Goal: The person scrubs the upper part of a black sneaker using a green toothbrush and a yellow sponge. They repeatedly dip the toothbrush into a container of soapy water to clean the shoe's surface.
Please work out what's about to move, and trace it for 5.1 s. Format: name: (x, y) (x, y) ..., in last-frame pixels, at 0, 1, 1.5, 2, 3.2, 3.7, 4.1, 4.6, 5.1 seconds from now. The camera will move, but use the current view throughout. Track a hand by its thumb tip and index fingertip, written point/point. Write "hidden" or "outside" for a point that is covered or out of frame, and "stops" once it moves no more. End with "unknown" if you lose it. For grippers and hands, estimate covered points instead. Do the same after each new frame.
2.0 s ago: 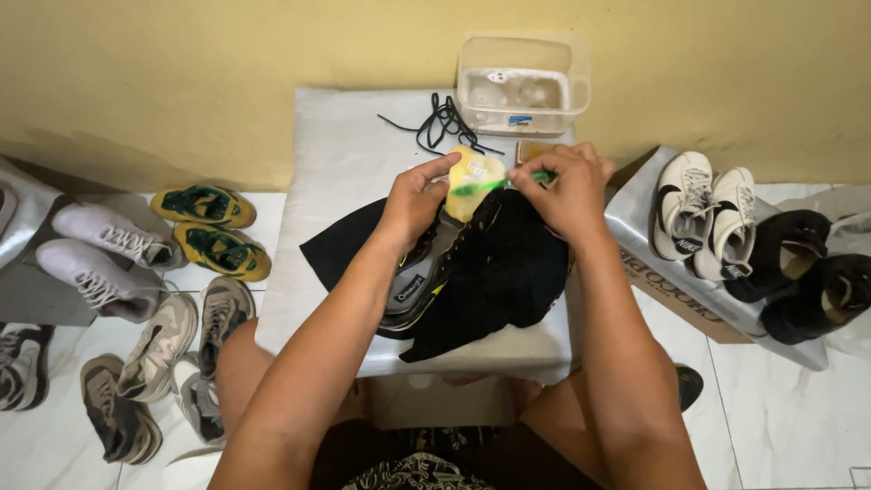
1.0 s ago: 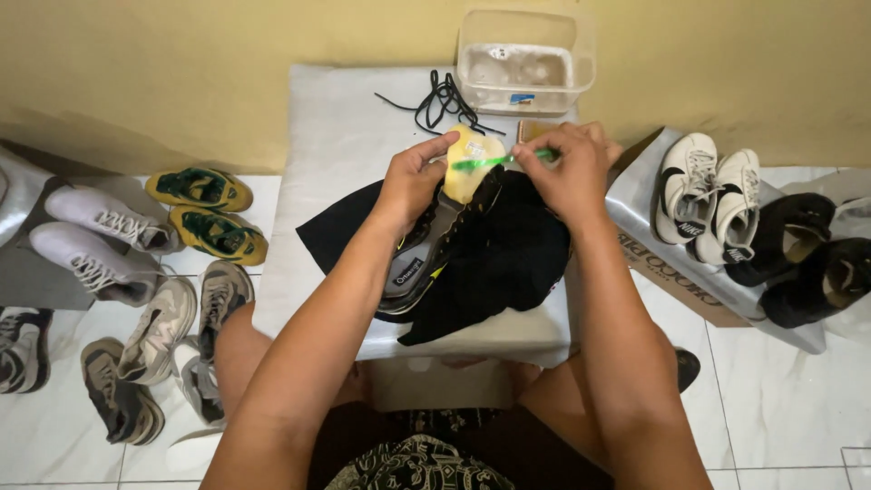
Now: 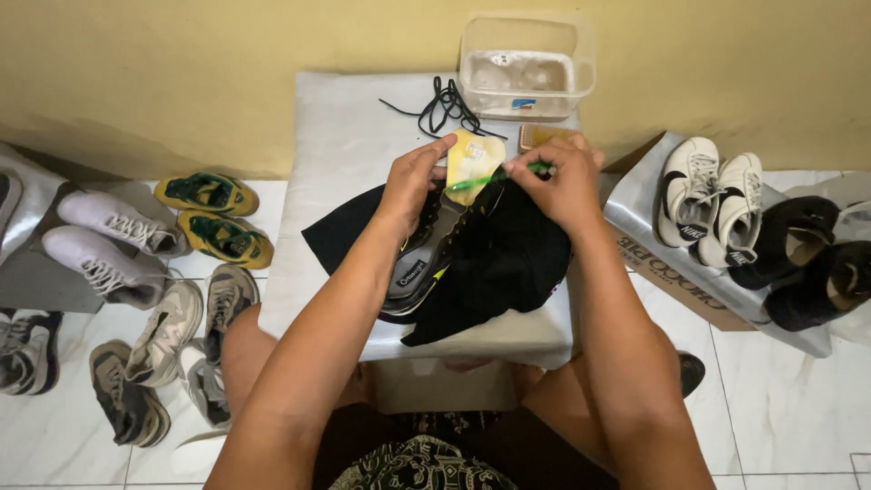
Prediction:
green toothbrush: (495, 177) (497, 179) (500, 177) (579, 73) (571, 85) (569, 90) (567, 113) (520, 181) (509, 182)
right hand: (506, 169)/(517, 169) (506, 169)/(520, 169) (507, 167)/(521, 166) (594, 122)/(599, 92) (618, 84)/(584, 82) (602, 97)/(579, 91) (588, 156)/(587, 142) (545, 174)/(547, 171) (529, 173)/(533, 171)

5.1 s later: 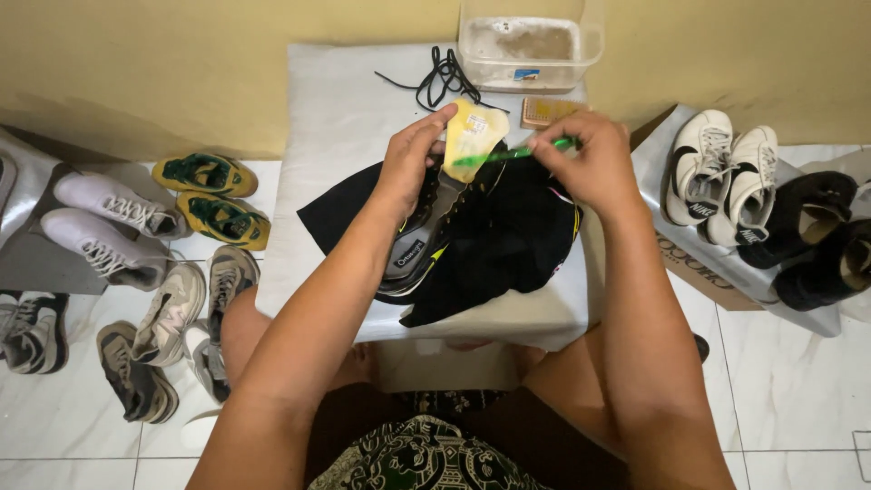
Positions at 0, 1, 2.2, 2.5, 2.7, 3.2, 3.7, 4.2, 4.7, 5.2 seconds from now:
green toothbrush: (509, 154) (512, 140) (503, 160) (514, 144) (523, 126) (519, 132) (502, 126) (514, 123) (524, 116) (519, 132)
left hand: (435, 128)/(449, 108) (432, 129)/(448, 109) (435, 128)/(447, 110) (436, 131)/(449, 106) (440, 150)/(451, 108) (439, 159)/(449, 112) (439, 155)/(445, 105) (442, 155)/(444, 104) (460, 144)/(449, 116) (481, 213)/(431, 143)
right hand: (530, 145)/(534, 142) (536, 136)/(540, 135) (524, 153)/(532, 151) (536, 139)/(542, 137) (549, 124)/(557, 125) (542, 129)/(547, 129) (525, 129)/(530, 130) (540, 124)/(545, 126) (554, 116)/(557, 120) (543, 146)/(544, 155)

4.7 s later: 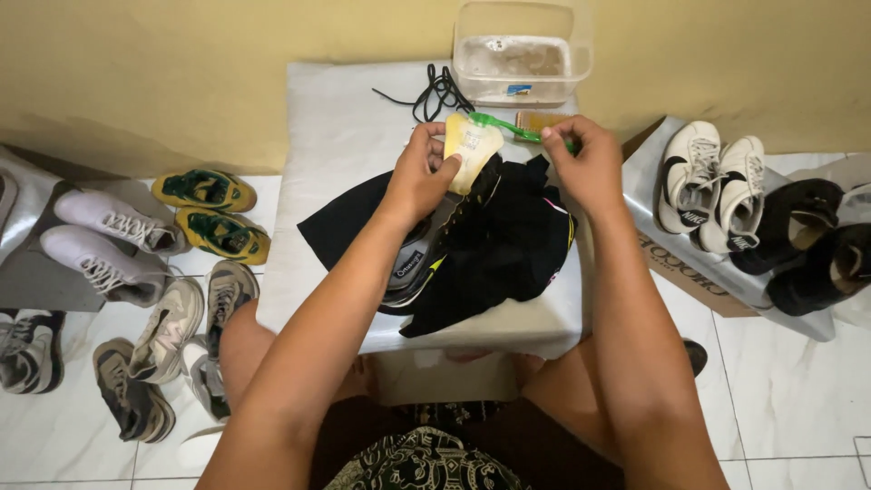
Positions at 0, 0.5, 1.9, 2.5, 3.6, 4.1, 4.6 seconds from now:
green toothbrush: (517, 129) (513, 145) (509, 156) (524, 81) (481, 142) (493, 139) (456, 131)
black sneaker with yellow tongue: (435, 229) (427, 220) (375, 203) (360, 191) (368, 156) stops
left hand: (455, 157)/(444, 130) (477, 223)/(427, 156) (383, 229)/(394, 177) (382, 215)/(384, 174) (384, 181)/(393, 135) (390, 180)/(396, 158) (390, 181)/(397, 159)
right hand: (546, 129)/(549, 133) (536, 158)/(538, 166) (530, 168)/(529, 166) (545, 79)/(548, 75) (505, 142)/(500, 131) (514, 137)/(507, 131) (482, 132)/(471, 123)

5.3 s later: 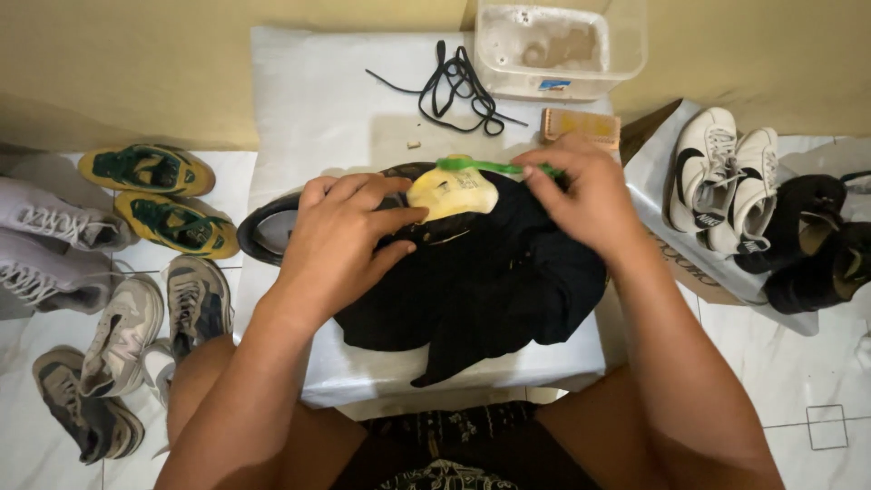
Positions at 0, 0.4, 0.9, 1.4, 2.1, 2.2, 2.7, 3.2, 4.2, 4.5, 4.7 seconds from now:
green toothbrush: (497, 167) (503, 163) (478, 178) (499, 156) (487, 166) (495, 155) (496, 162) (500, 166) (468, 155) stops
left hand: (409, 246)/(418, 218) (412, 245)/(419, 195) (409, 246)/(414, 219) stops
right hand: (527, 171)/(518, 162) (535, 171)/(526, 160) (513, 178)/(501, 171) (535, 165)/(522, 156) (520, 169)/(510, 161) (528, 162)/(518, 153) (529, 169)/(519, 158) (534, 168)/(524, 159) (507, 153)/(485, 151) (512, 153)/(488, 149) (515, 147)/(490, 141)

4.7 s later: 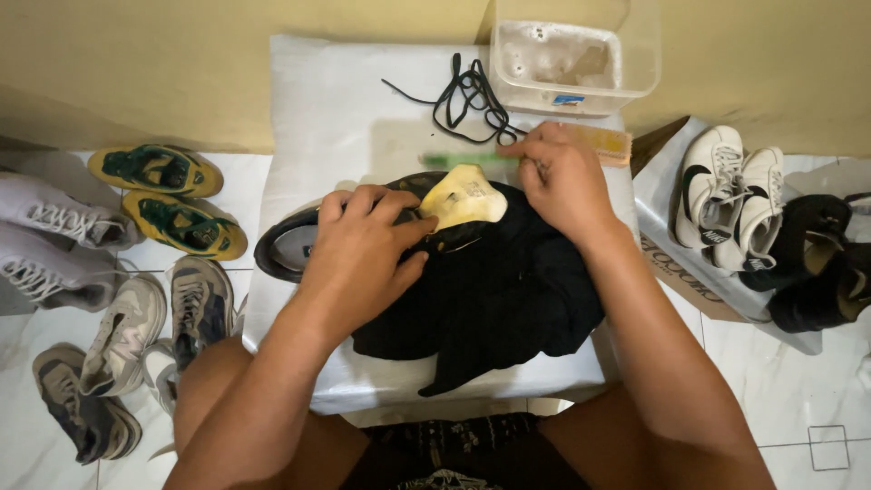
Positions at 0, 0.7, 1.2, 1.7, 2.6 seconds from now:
green toothbrush: (482, 161) (447, 130) (446, 43) (446, 46) (624, 68)
left hand: (420, 255)/(427, 230) (421, 255)/(426, 229) (418, 255)/(428, 224) (417, 256)/(429, 225) (415, 258)/(421, 210)
right hand: (528, 161)/(504, 154) (500, 148)/(470, 132) (508, 64)/(474, 38) (506, 71)/(473, 41) (662, 87)/(650, 67)

